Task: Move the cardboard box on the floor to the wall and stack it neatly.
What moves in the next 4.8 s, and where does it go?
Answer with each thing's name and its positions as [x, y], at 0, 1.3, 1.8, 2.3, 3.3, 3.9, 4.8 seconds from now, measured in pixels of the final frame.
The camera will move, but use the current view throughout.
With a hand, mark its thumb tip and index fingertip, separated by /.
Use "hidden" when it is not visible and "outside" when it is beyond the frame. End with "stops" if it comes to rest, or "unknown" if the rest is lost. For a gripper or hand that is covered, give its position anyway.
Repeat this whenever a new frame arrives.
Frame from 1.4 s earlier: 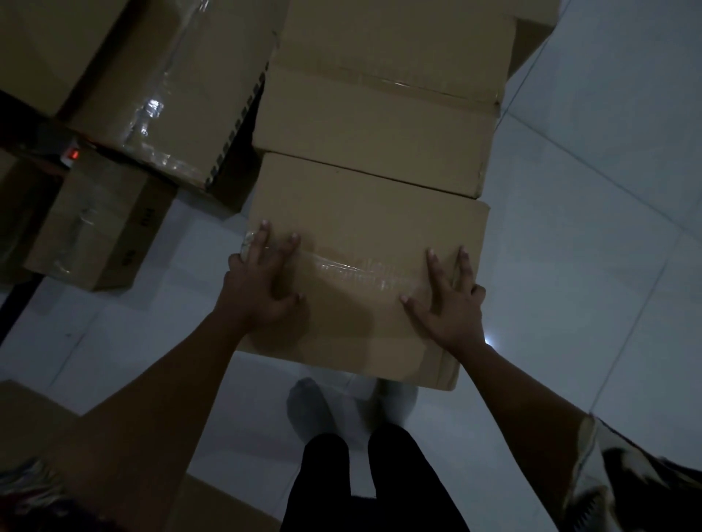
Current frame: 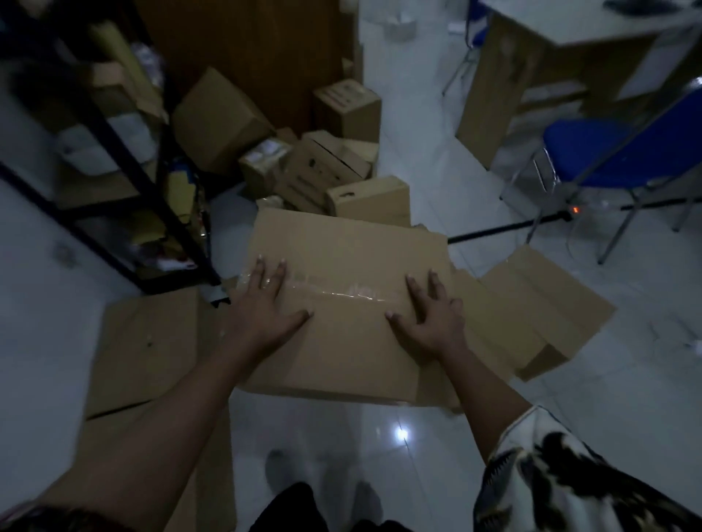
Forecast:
plain taped cardboard box: [346, 302] outside outside outside outside outside outside
left hand: [310, 305]/[282, 257] outside outside outside outside outside outside
right hand: [389, 314]/[408, 274] outside outside outside outside outside outside

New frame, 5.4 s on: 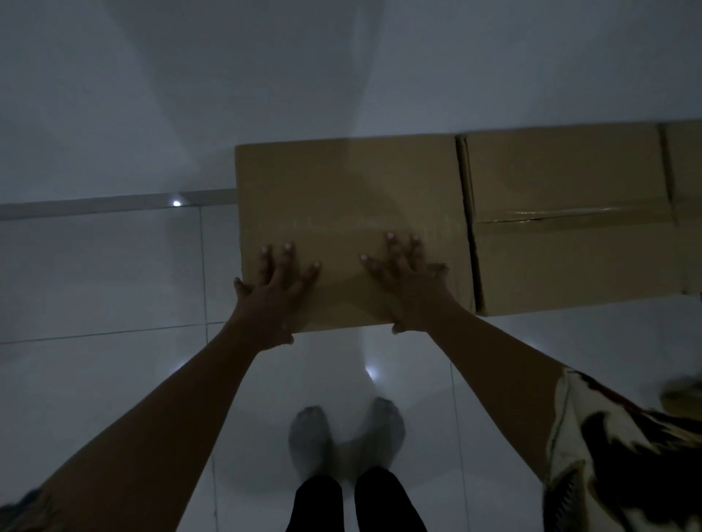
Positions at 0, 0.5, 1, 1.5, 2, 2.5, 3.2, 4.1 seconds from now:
plain taped cardboard box: [354, 230] [380, 241] stops
left hand: [296, 343]/[314, 260] [384, 291]/[401, 217] unknown
right hand: [390, 331]/[368, 253] [456, 292]/[469, 222] unknown

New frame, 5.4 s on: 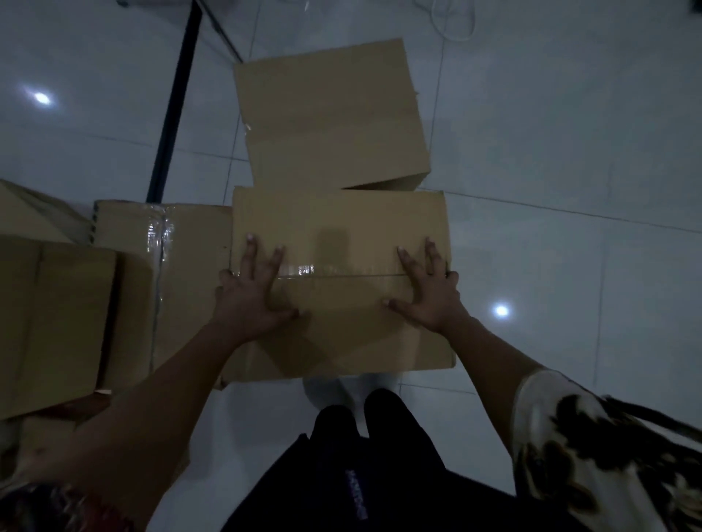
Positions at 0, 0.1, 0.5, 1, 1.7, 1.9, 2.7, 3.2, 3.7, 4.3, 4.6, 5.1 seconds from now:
plain taped cardboard box: [340, 281] [355, 280] [573, 282] outside outside outside outside outside outside outside outside outside
left hand: [301, 313]/[278, 245] [313, 319]/[289, 238] [539, 367]/[517, 163] outside outside outside unknown
right hand: [383, 302]/[401, 246] [404, 306]/[426, 245] [691, 364]/outside outside outside outside unknown

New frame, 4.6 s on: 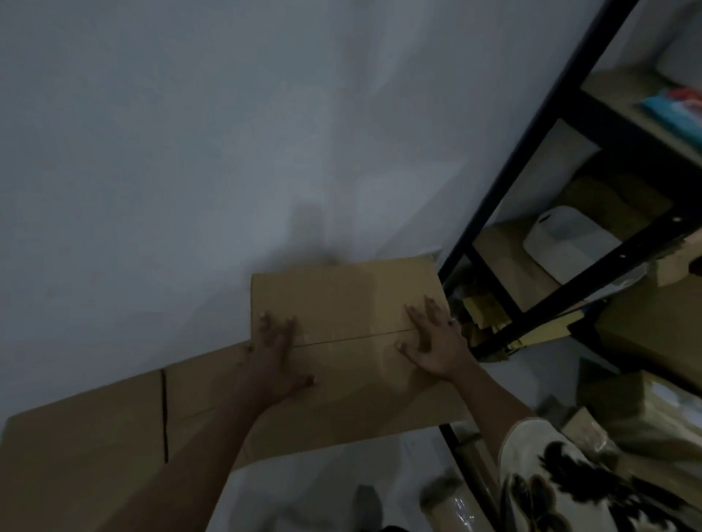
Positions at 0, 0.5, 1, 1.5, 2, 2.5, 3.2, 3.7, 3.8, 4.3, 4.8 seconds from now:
plain taped cardboard box: [351, 346] [363, 326] [365, 334] [371, 327] [369, 328] [369, 323] [366, 335] stops
left hand: [316, 379]/[288, 313] [343, 361]/[320, 313] [346, 371]/[323, 325] [348, 374]/[333, 339] [327, 417]/[350, 375] [330, 405]/[353, 366] [351, 417]/[365, 375] [409, 501]/[435, 460] [429, 518]/[455, 472] outside outside
right hand: [398, 344]/[409, 304] [404, 321]/[408, 287] [400, 330]/[406, 296] [377, 407]/[363, 356] [387, 400]/[363, 354] [390, 388]/[366, 345] [387, 408]/[371, 365] [435, 504]/[463, 467] [453, 530]/[488, 496] outside outside

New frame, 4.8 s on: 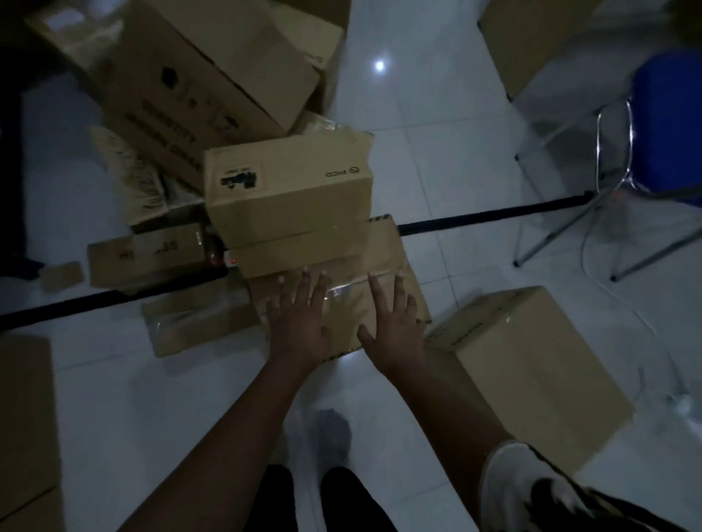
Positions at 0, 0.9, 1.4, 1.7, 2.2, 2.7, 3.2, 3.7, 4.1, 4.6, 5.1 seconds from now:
plain taped cardboard box: [532, 373] [532, 373] [532, 373] [532, 373] [539, 380] [639, 399] outside outside hidden hidden hidden
left hand: [325, 324]/[320, 269] [496, 354]/[524, 318] [532, 354]/[550, 320] [516, 358]/[536, 325] [538, 368]/[545, 327] [646, 384]/[668, 329] outside unknown
right hand: [358, 324]/[375, 271] [526, 383]/[572, 363] [574, 412]/[610, 400] [571, 415]/[604, 405] [568, 414]/[604, 410] [684, 453]/outside outside unknown

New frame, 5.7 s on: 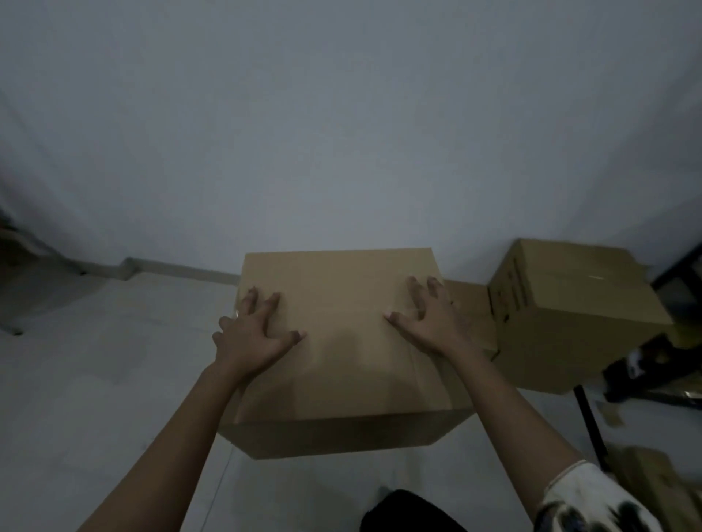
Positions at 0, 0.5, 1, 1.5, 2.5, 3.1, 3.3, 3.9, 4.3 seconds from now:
plain taped cardboard box: [342, 335] [425, 257] [463, 228] [487, 233] [472, 251] [472, 247] [474, 245] [469, 242] [469, 242]
left hand: [303, 333]/[276, 291] [394, 256]/[377, 231] [437, 230]/[426, 213] [458, 241]/[444, 227] [435, 269]/[431, 243] [437, 279]/[429, 252] [442, 278]/[437, 250] [444, 272]/[442, 250] [495, 265]/[511, 243]
right hand: [386, 309]/[413, 274] [460, 258]/[482, 238] [493, 240]/[514, 228] [508, 249]/[520, 235] [492, 273]/[497, 255] [478, 302]/[472, 262] [481, 303]/[476, 262] [477, 280]/[485, 258] [515, 268]/[538, 257]

